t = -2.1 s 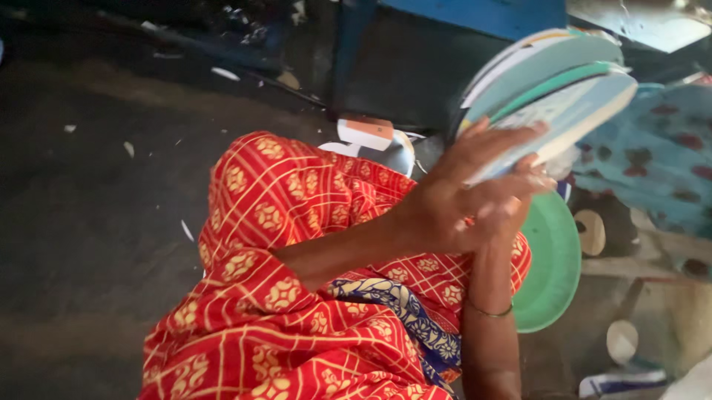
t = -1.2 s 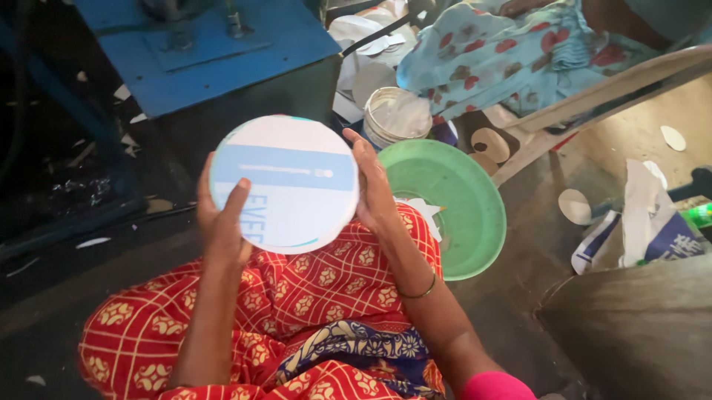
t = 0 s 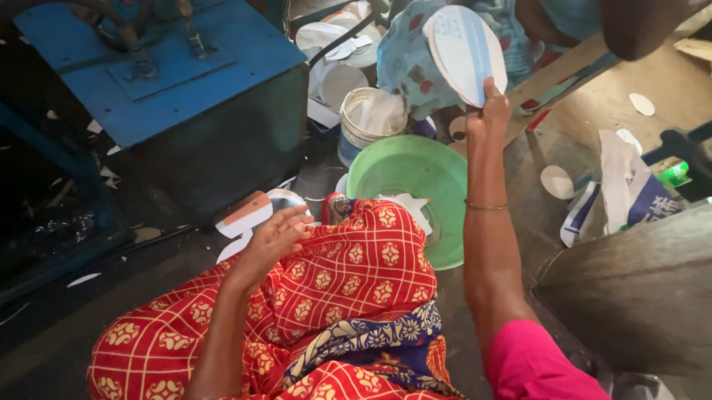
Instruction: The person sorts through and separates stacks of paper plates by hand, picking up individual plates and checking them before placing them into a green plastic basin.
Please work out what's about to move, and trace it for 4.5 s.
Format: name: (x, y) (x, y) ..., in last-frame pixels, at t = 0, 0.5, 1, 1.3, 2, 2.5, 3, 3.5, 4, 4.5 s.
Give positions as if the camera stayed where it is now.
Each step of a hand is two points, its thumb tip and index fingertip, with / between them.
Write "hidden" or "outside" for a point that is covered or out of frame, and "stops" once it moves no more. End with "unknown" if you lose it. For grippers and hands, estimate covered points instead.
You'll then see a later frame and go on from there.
stack of blue-striped paper plates: (465, 56) (491, 36) hidden hidden hidden hidden hidden hidden hidden hidden
round white plate with glossy maze pattern: (398, 216) (398, 216) (398, 216) (398, 216) (398, 216) (398, 216) (398, 216) (398, 216) (398, 216) (395, 200)
left hand: (301, 227)/(305, 210) (327, 249)/(327, 229) (321, 245)/(320, 228) (326, 248)/(324, 229) (226, 257)/(214, 234) (276, 275)/(264, 259) (300, 287)/(283, 281) (331, 242)/(326, 222) (427, 232)/(436, 213) (434, 235)/(448, 215)
right hand: (491, 80)/(489, 75) (512, 60)/(506, 55) (498, 41)/(488, 37) (374, 177)/(363, 170) (389, 234)/(381, 229) (389, 266)/(397, 240) (382, 267)/(391, 239) (400, 240)/(397, 234) (433, 191)/(443, 187) (413, 190)/(434, 181)

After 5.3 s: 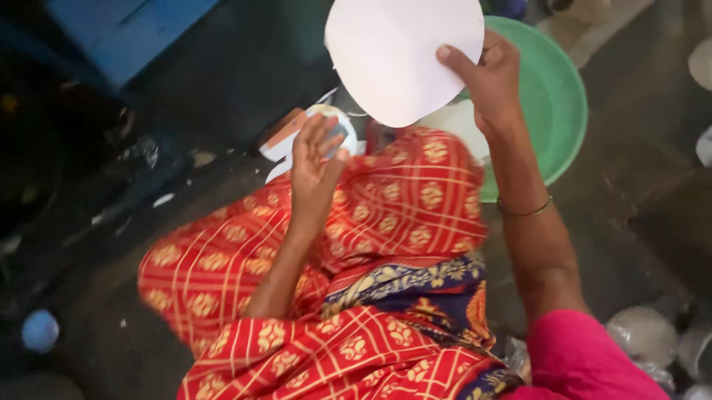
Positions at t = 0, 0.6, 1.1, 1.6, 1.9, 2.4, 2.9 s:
round white plate with glossy maze pattern: (404, 47) (331, 74) (307, 101) (216, 105) (258, 88) (276, 127) (313, 105)
beige paper disc with a flat edge: hidden (303, 65) (313, 71) (272, 58) (253, 86) (273, 138) (274, 211)
left hand: (343, 150)/(318, 116) (241, 139)/(240, 121) (225, 145)/(224, 137) (172, 158)/(169, 152) (192, 152)/(183, 149) (245, 170)/(235, 175) (249, 171)/(241, 172)
right hand: (444, 55)/(448, 38) (326, 77)/(322, 63) (335, 86)/(331, 75) (356, 45)/(351, 38) (344, 64)/(350, 20) (332, 70)/(322, 108) (322, 88)/(298, 100)

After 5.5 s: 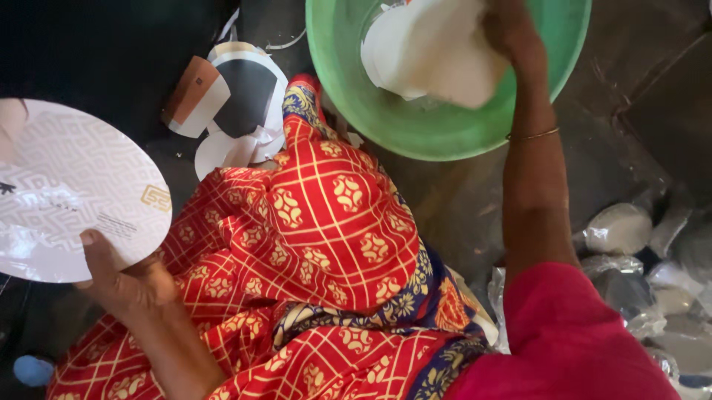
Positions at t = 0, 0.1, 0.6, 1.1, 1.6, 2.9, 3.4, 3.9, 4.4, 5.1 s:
round white plate with glossy maze pattern: (73, 190) (73, 191) (73, 191) (66, 188) (74, 195) (74, 205) (64, 204) (107, 212) (90, 226) (97, 222)
beige paper disc with a flat edge: (454, 50) (453, 71) (415, 73) (415, 73) (415, 73) (415, 73) (415, 73) hidden hidden hidden
creased white and beige rounded sheet: hidden hidden (446, 24) (417, 26) (442, 5) (423, 90) stops
white paper disc with a trimmed edge: hidden hidden hidden hidden hidden (381, 33) outside outside outside hidden
left hand: (96, 235)/(59, 217) (100, 232)/(57, 218) (101, 227)/(57, 213) (99, 228)/(56, 213) (112, 253)/(80, 220) (102, 235)/(69, 225) (96, 246)/(59, 231) (129, 257)/(105, 236) (119, 261)/(91, 243) (128, 258)/(101, 239)
right hand: (475, 21)/(468, 6) (469, 30)/(463, 22) (407, 58)/(379, 14) (418, 17)/(414, 8) outside (383, 41)/outside outside outside outside outside

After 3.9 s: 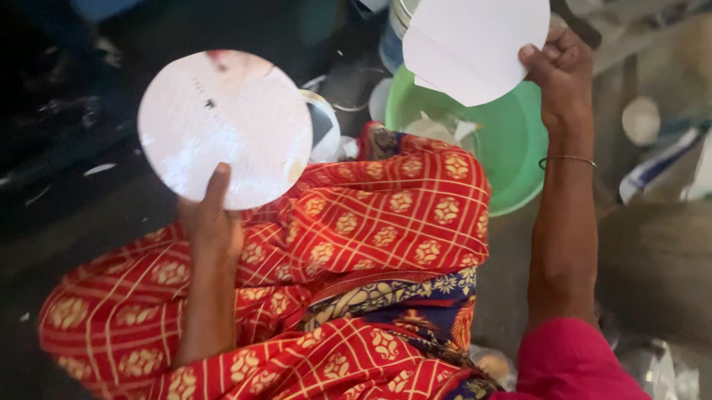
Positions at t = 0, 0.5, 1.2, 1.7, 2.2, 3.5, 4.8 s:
round white plate with glossy maze pattern: (225, 129) (205, 133) (215, 132) (173, 114) (143, 103) (184, 83) (124, 110)
creased white and beige rounded sheet: (460, 166) (460, 166) (460, 166) (460, 166) (460, 166) hidden (414, 118)
orange and white JULLY card: hidden (556, 17) (543, 71) (546, 132) (501, 153) (448, 168) (433, 67)
left hand: (226, 171)/(199, 151) (211, 173)/(186, 150) (221, 173)/(198, 150) (169, 165)/(127, 151) (114, 152)/(99, 137) (169, 111)/(145, 103) (132, 144)/(89, 124)
right hand: (523, 52)/(532, 47) (529, 49)/(558, 28) (600, 65)/(602, 65) (573, 108)/(585, 104) (528, 140)/(539, 133) (434, 126)/(429, 122) (479, 50)/(490, 46)

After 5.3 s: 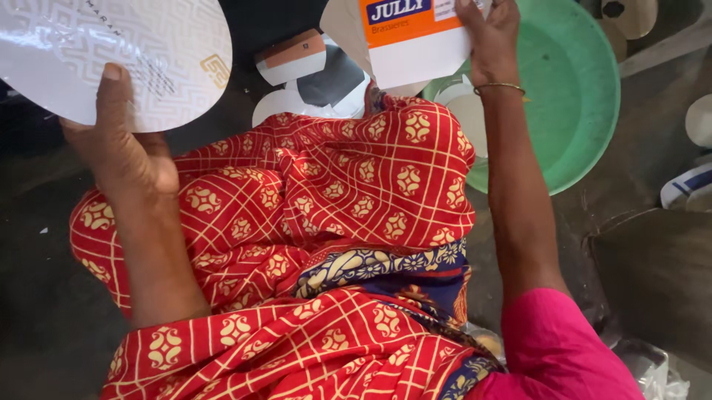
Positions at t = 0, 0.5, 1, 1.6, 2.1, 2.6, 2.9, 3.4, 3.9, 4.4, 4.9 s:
round white plate with glossy maze pattern: (111, 42) (103, 45) (102, 49) (145, 44) (170, 55) (214, 47) (234, 39) (231, 34) (192, 48) (142, 65) (228, 46)
creased white and beige rounded sheet: (346, 28) (322, 38) (398, 28) (379, 34) (316, 50) (311, 64) (316, 66) (313, 56) (290, 64) (252, 57) (298, 125)
orange and white JULLY card: (414, 27) (382, 29) (319, 101) (319, 101) (319, 101) hidden hidden hidden hidden hidden hidden
grey cardboard offcut: hidden hidden (337, 24) (344, 81) (332, 89) (344, 110) (343, 113) (347, 102) (357, 118) (336, 117) outside
left hand: (124, 78)/(84, 50) (123, 75)/(87, 50) (124, 82)/(88, 58) (158, 73)/(124, 49) (173, 73)/(155, 50) (199, 85)/(199, 60) (220, 76)/(217, 57) (214, 70)/(216, 49) (179, 71)/(168, 62) (121, 73)/(119, 56) (223, 77)/(213, 61)
right hand: (460, 1)/outside outside outside outside outside outside outside outside (341, 2)/outside (343, 75)/(330, 32) outside

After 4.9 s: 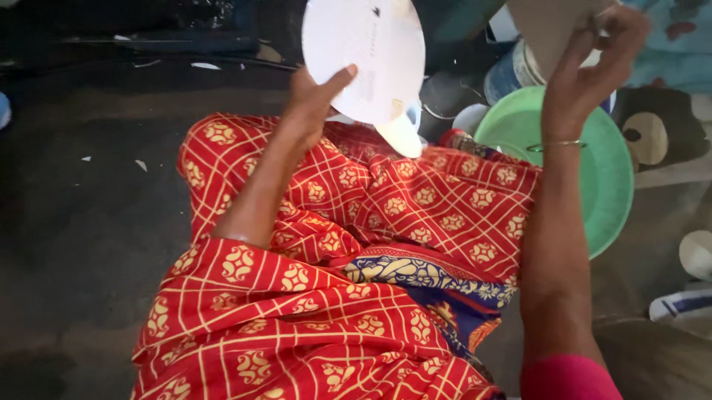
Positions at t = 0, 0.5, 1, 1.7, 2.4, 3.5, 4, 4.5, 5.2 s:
creased white and beige rounded sheet: (402, 132) (380, 49) (371, 49) (398, 58) (390, 61) (404, 74) (399, 63) (424, 65) (408, 70)
left hand: (353, 74)/(340, 59) (300, 48)/(351, 46) (333, 61)/(335, 49) (354, 78)/(343, 52) (350, 72)/(330, 38) (355, 80)/(338, 48) (365, 88)/(349, 48) (401, 90)/(377, 49) (395, 87)/(362, 49)
right hand: (583, 30)/(602, 22) (407, 120)/(403, 108) (471, 54)/(491, 16) (441, 86)/(455, 49) (439, 90)/(451, 54) (443, 81)/(453, 47) (457, 82)/(495, 37) (576, 241)/(586, 237) (491, 184)/(488, 169)

